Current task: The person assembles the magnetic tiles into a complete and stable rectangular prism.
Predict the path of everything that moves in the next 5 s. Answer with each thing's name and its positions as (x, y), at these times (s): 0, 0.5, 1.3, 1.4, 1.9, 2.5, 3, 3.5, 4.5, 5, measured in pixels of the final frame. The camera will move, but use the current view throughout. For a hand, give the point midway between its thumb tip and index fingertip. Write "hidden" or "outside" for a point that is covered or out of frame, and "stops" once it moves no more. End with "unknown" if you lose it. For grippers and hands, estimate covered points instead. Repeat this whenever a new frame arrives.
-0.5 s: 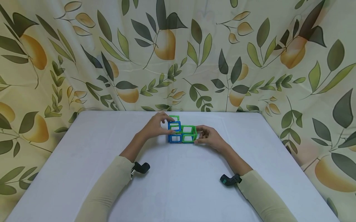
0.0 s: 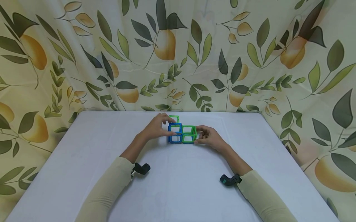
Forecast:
left hand: (182, 128) (182, 130) (182, 129) (182, 127) (178, 118) (179, 116) (180, 118) stops

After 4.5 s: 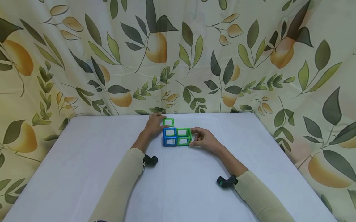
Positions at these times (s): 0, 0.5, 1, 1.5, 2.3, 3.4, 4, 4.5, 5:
green square magnetic tile: (169, 123) (168, 123) (167, 122) (168, 122) (170, 119) (179, 122) (182, 125) (183, 127) (185, 130)
left hand: (174, 122) (173, 122) (173, 122) (174, 121) (175, 119) (183, 122) (186, 125) (188, 127) (189, 130)

